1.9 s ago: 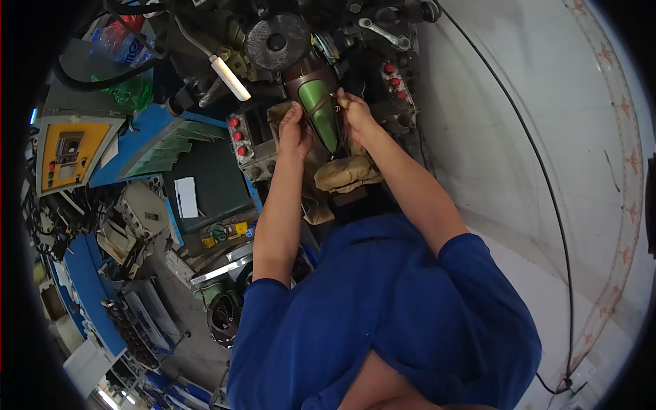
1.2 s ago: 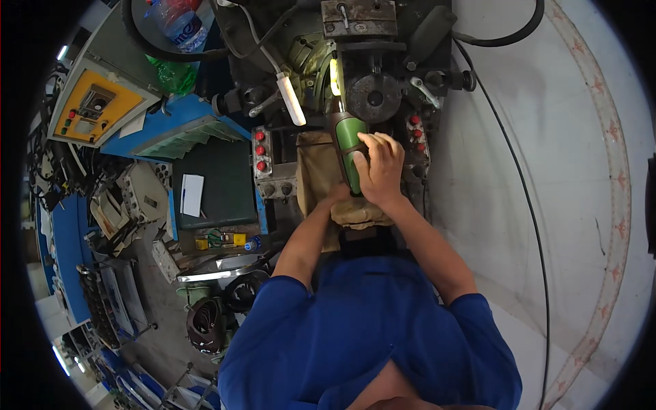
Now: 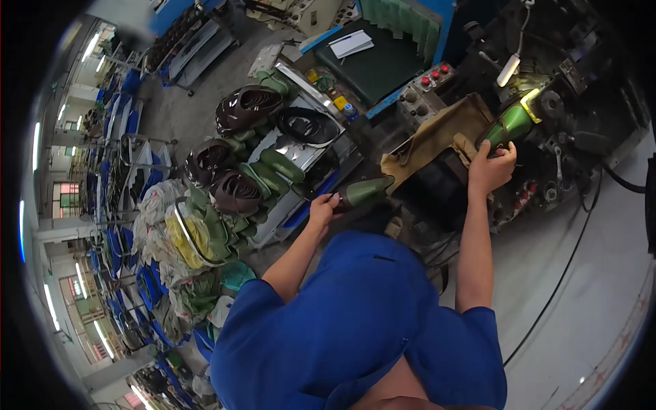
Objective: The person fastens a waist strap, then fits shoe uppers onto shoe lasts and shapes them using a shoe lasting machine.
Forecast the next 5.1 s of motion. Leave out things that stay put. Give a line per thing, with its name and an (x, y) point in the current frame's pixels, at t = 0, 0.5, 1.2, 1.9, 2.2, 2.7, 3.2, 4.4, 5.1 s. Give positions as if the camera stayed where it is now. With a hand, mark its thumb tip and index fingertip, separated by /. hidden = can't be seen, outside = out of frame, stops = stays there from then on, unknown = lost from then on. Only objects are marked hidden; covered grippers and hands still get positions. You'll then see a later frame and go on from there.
green shoe last with brown upper: (509, 125) (523, 130) (421, 168) stops
green shoe last with brown upper: (362, 193) (286, 215) hidden hidden hidden hidden hidden hidden hidden
left hand: (340, 194)/(340, 196) (281, 223)/(285, 222) (296, 227)/(298, 227) (290, 305)/(295, 301) (267, 287)/(271, 288) (286, 299)/(284, 297) (278, 301)/(280, 298) (287, 253)/(284, 253) (335, 241)/(335, 234)
right hand: (487, 142)/(510, 143) (488, 139)/(518, 147) (303, 239)/(303, 235) (295, 253)/(301, 250) (295, 262)/(307, 253) (301, 262)/(315, 256) (403, 248)/(410, 254) (350, 253)/(348, 247) (397, 296)/(395, 290)

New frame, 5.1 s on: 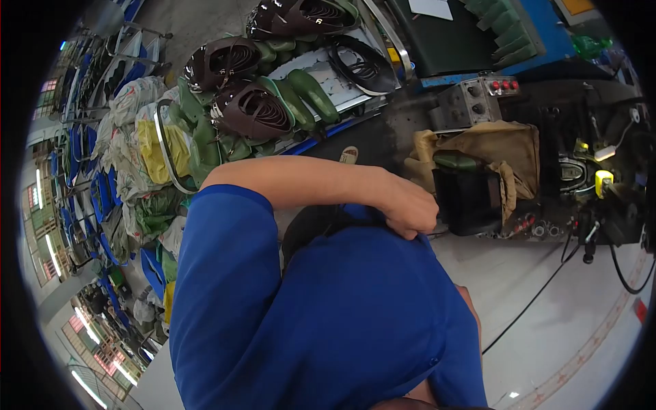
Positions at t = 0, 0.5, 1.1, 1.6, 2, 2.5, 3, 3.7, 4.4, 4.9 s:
left hand: (409, 232)/(407, 221) (431, 292)/(434, 289) (334, 163)/(333, 175) (325, 203)/(338, 203) (347, 198)/(359, 192) (346, 201)/(363, 182) (364, 204)/(366, 182) (371, 226)/(370, 181) (358, 197)/(364, 191) (358, 200)/(363, 190)
right hand: (438, 296)/(434, 287) (413, 283)/(408, 278) (453, 220)/(444, 218) (404, 203)/(397, 201) (416, 232)/(409, 210) (421, 248)/(423, 201) (420, 248)/(424, 201) (420, 250)/(426, 201) (416, 190)/(406, 187) (386, 209)/(393, 192)

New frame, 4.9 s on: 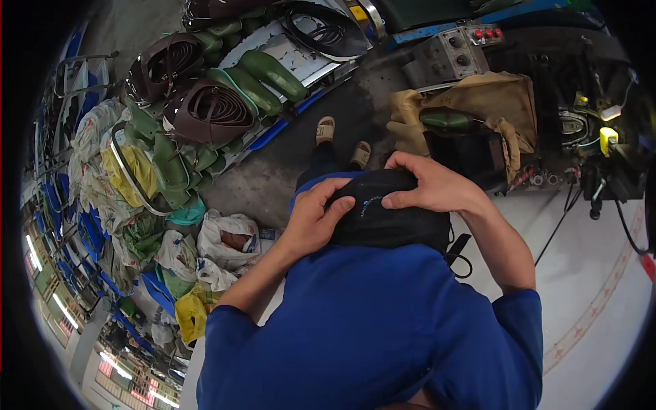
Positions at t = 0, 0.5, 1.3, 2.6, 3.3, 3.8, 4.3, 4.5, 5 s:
left hand: (351, 198)/(355, 183) (353, 194)/(354, 184) (360, 191)/(362, 181) (359, 180)/(363, 180) (371, 217)/(368, 174) (362, 231)/(359, 185) (351, 214)/(356, 183) (355, 201)/(356, 182) (351, 181)/(354, 185)
right hand: (387, 204)/(390, 179) (396, 208)/(394, 176) (401, 206)/(399, 178) (407, 203)/(403, 171) (406, 206)/(403, 172) (404, 203)/(400, 174) (409, 197)/(395, 173) (408, 202)/(393, 176) (388, 185)/(388, 181)

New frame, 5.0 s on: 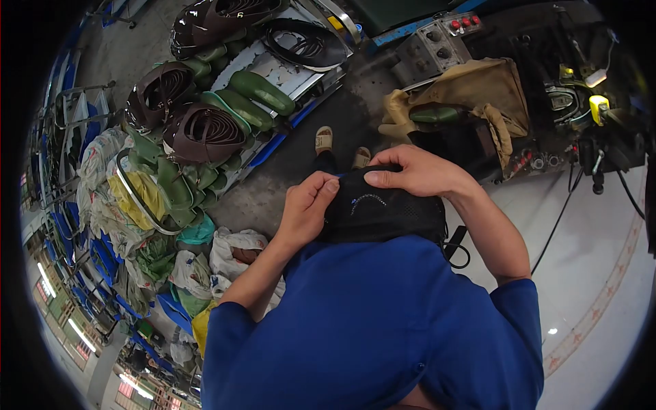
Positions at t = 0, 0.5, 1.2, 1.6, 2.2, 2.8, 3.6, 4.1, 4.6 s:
left hand: (334, 183)/(339, 186) (334, 185)/(340, 187) (326, 190)/(333, 187) (342, 213)/(340, 187) (353, 229)/(345, 182) (353, 227)/(346, 179) (332, 182)/(344, 178) (328, 181)/(342, 179) (326, 178)/(341, 175)
right hand: (368, 182)/(371, 179) (367, 180)/(370, 184) (359, 173)/(366, 184) (364, 188)/(370, 176) (368, 195)/(374, 180) (367, 164)/(383, 184) (379, 150)/(366, 172) (379, 153)/(363, 174) (379, 160)/(364, 168)

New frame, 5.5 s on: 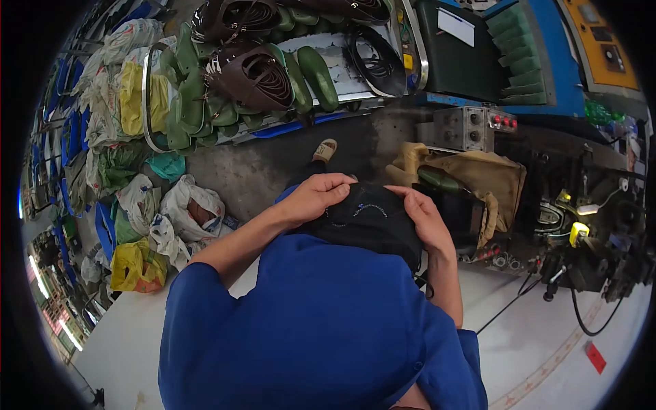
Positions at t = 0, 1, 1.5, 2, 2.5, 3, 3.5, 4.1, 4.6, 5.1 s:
left hand: (349, 188)/(360, 188) (352, 190)/(364, 190) (356, 231)/(366, 194) (353, 238)/(364, 193) (349, 215)/(357, 191) (326, 196)/(336, 194) (247, 254)/(257, 244) (250, 228)/(258, 213) (376, 245)/(380, 233) (384, 240)/(384, 229)
right hand: (405, 193)/(384, 189) (409, 193)/(388, 189) (394, 215)/(388, 191) (391, 218)/(385, 191) (394, 199)/(379, 190) (410, 226)/(398, 219) (322, 203)/(310, 186) (369, 176)/(370, 164) (392, 312)/(389, 308) (367, 312)/(367, 303)

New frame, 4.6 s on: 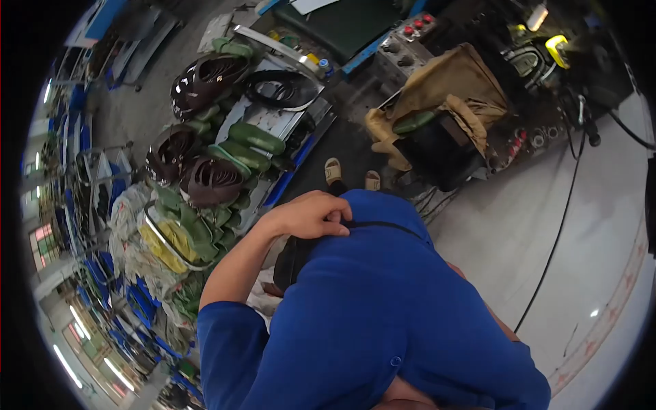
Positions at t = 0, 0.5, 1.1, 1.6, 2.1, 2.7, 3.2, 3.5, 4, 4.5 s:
glossy brown shoe upper: hidden hidden hidden hidden hidden hidden hidden hidden (254, 91) (244, 114)
left hand: (346, 233)/(347, 220) (351, 224)/(347, 215) (298, 256)/(293, 256) (298, 302)/(297, 298) (305, 312)/(305, 307) (277, 267)/(277, 262) (311, 103)/(291, 94) (311, 97)/(298, 89) (245, 106)/(252, 104) (197, 123)/(201, 115)
right hand: (436, 272)/(433, 271) (425, 284)/(425, 275) (427, 238)/(432, 240) (366, 220)/(369, 217) (365, 229)/(363, 226) (358, 222)/(357, 219) (341, 186)/(342, 174) (355, 162)/(356, 153) (298, 108)/(293, 89) (287, 107)/(279, 95)

